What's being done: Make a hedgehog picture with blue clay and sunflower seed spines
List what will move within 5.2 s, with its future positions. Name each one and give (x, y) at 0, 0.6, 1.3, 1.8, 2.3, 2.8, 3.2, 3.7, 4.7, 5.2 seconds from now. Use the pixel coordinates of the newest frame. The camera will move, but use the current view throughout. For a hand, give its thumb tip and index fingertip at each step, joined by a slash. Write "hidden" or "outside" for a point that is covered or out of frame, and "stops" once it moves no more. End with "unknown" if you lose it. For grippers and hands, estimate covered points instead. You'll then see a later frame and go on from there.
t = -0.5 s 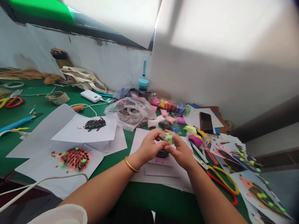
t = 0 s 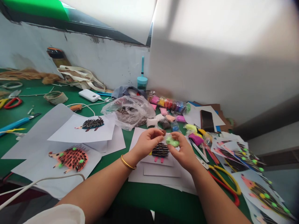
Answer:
green clay in clear packet: (171, 141) (172, 141) (173, 142) (172, 142) (172, 142) (170, 142) (169, 141) (189, 133) (183, 139) (183, 139)
small piece of green clay: hidden hidden hidden hidden hidden hidden (158, 137) (153, 131) hidden hidden
left hand: (165, 137)/(163, 136) (163, 139)/(161, 136) (166, 144)/(167, 140) (166, 144)/(165, 140) (164, 143)/(165, 142) (166, 144)/(165, 143) (165, 140)/(164, 138) (159, 132)/(156, 131) (166, 141)/(173, 130) (163, 138)/(173, 132)
right hand: (168, 144)/(169, 135) (169, 143)/(170, 136) (169, 143)/(169, 142) (170, 143)/(168, 141) (170, 143)/(168, 142) (169, 142)/(168, 141) (166, 145)/(166, 138) (185, 133)/(185, 130) (152, 189)/(146, 144) (152, 183)/(146, 144)

